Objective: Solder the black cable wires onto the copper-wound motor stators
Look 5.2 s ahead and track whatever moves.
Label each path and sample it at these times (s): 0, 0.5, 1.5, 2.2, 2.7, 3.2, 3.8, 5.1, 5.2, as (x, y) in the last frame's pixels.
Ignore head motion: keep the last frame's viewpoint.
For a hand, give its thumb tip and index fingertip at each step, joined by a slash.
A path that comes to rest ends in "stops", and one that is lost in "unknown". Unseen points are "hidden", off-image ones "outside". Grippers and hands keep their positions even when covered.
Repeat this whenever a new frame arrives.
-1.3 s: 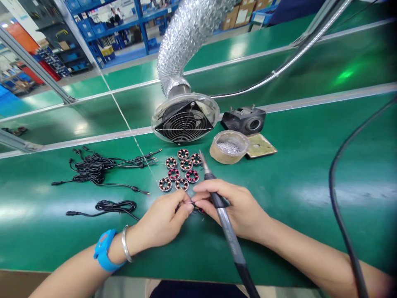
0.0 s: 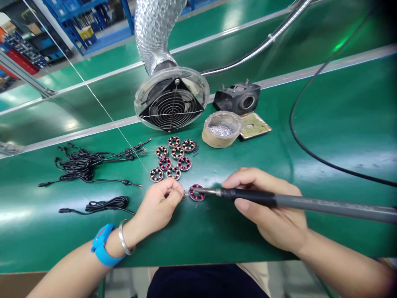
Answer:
soldering iron: (270, 199) (267, 204) (241, 209) (214, 207) (214, 205) (269, 219) (262, 220) (223, 216) (222, 219)
right hand: (235, 195)/(229, 193) (235, 199)/(225, 195) (211, 190)/(198, 184) (195, 192)/(186, 192) (196, 191)/(185, 185) (238, 211)/(222, 196) (235, 214)/(221, 206) (202, 201)/(190, 199) (202, 203)/(190, 200)

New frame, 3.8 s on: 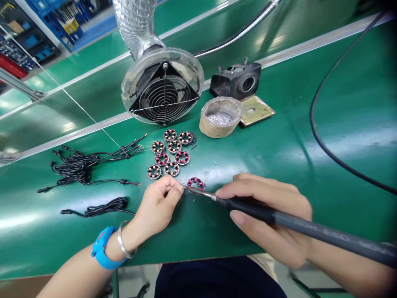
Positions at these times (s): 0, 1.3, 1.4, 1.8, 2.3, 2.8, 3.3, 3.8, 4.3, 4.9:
soldering iron: (267, 215) (225, 212) (223, 216) (218, 215) (224, 210) (221, 200) (287, 219) (281, 215) (283, 220) (296, 184)
thin solder wire: (92, 118) (99, 111) (96, 112) (86, 113) (87, 113) (90, 116) (90, 115) (92, 118) (93, 119) (90, 116)
right hand: (237, 209)/(222, 203) (202, 197)/(188, 196) (202, 199)/(188, 197) (199, 197)/(187, 198) (202, 195)/(193, 194) (199, 188)/(189, 181) (240, 207)/(220, 189) (242, 209)/(228, 205) (246, 213)/(228, 206) (248, 163)/(246, 145)

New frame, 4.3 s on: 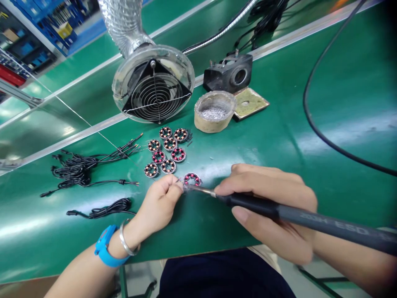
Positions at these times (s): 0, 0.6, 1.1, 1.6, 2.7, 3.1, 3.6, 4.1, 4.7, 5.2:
soldering iron: (273, 210) (284, 174) (224, 188) (209, 187) (207, 185) (214, 180) (219, 181) (212, 186) (210, 191) (213, 188)
red-wound motor stator: (192, 181) (192, 181) (190, 182) (185, 182) (210, 216) stops
copper-wound motor stator: (168, 166) (168, 166) (168, 166) (168, 166) (189, 189) (201, 176) (202, 180) (189, 184) (186, 184) (184, 182)
coiled black cable: (110, 209) (109, 210) (101, 212) (95, 211) (107, 215) stops
thin solder wire: (87, 123) (84, 120) (87, 115) (85, 106) (85, 110) (87, 114) (86, 118) (98, 118) (84, 119) (88, 116)
left hand: (181, 182)/(175, 195) (181, 183)/(174, 195) (175, 182)/(173, 191) (178, 188)/(183, 194) (168, 182)/(178, 182) (168, 181)/(177, 186) (168, 181)/(177, 181) (177, 192)/(183, 182) (180, 188)/(176, 196) (179, 186)/(172, 190)
right hand: (239, 205)/(220, 200) (239, 156)/(235, 138) (199, 177)/(193, 175) (192, 184)/(179, 181) (186, 192)/(183, 172) (195, 185)/(185, 166) (198, 182)/(190, 165) (195, 189)/(184, 176) (193, 189)/(182, 181) (196, 186)/(185, 178)

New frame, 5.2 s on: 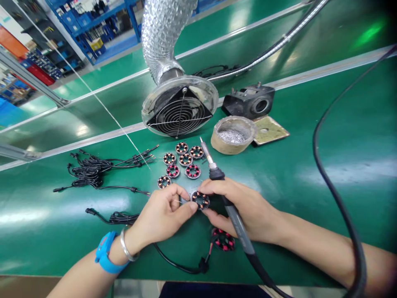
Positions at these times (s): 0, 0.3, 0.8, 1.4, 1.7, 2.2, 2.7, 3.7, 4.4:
soldering iron: (231, 211) (233, 215) (229, 220) (227, 210) (224, 210) (227, 211) (225, 203) (236, 199) (224, 200)
copper-wound motor stator: (200, 199) (203, 204) (201, 210) (200, 205) (200, 202) (201, 205) (203, 200) (207, 209) hidden
coiled black cable: (87, 183) (87, 183) (87, 183) (87, 183) (87, 183) (87, 183) (102, 195) hidden (96, 253)
thin solder wire: (118, 124) (109, 126) (119, 121) (113, 129) (115, 128) (116, 125) (127, 109) (138, 103) (113, 115)
left hand: (194, 203)/(185, 206) (184, 194)/(178, 199) (188, 199)/(182, 206) (189, 207)/(184, 212) (196, 198)/(184, 206) (200, 217)/(197, 222) (129, 194)/(131, 192) (181, 199)/(177, 197) (185, 191)/(183, 208)
right hand: (212, 206)/(203, 197) (217, 209)/(205, 204) (216, 213)/(201, 212) (212, 208)/(199, 201) (208, 208)/(196, 197) (210, 208)/(197, 198) (210, 202)/(198, 191) (205, 191)/(202, 183) (198, 193)/(195, 183)

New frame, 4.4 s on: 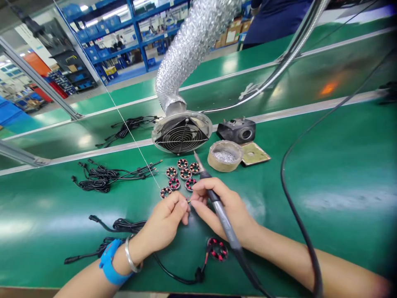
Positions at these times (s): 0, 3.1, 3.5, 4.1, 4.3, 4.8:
soldering iron: (218, 207) (215, 217) (216, 220) (218, 224) (218, 225) (219, 227)
coiled black cable: (109, 248) (118, 248) (118, 248) (118, 248) (118, 248) (113, 246)
bunch of black cables: (99, 179) (89, 196) (85, 209) (89, 203) (91, 200) (91, 200)
thin solder wire: (130, 132) (133, 141) (133, 141) (133, 141) (133, 141) (133, 134)
left hand: (186, 199)/(184, 216) (121, 187)/(124, 190) (86, 219)/(85, 202) (68, 215)/(70, 205) (115, 212)/(122, 206) (196, 208)/(189, 217)
right hand: (197, 202)/(195, 191) (198, 209)/(192, 204) unknown

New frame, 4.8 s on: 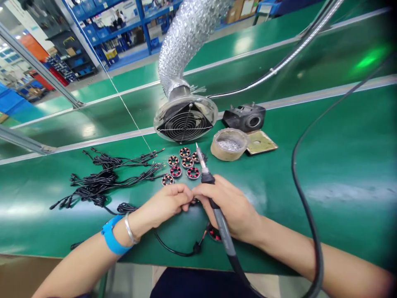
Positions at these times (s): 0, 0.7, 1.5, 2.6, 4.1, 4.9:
soldering iron: (217, 211) (252, 194) (252, 194) (253, 199) (221, 208) (234, 201)
copper-wound motor stator: (195, 200) (202, 191) (202, 191) (202, 191) hidden (204, 192)
thin solder wire: (133, 121) (137, 125) (139, 129) stops
left hand: (196, 194)/(189, 202) (185, 191)/(183, 198) (185, 191)/(184, 199) (186, 191)/(185, 199) (197, 193)/(188, 203) (190, 192)/(187, 201)
right hand: (202, 197)/(192, 195) (222, 188)/(210, 176) (229, 191)/(221, 189) (230, 196)/(219, 188) (204, 194)/(193, 193) (214, 190)/(202, 182)

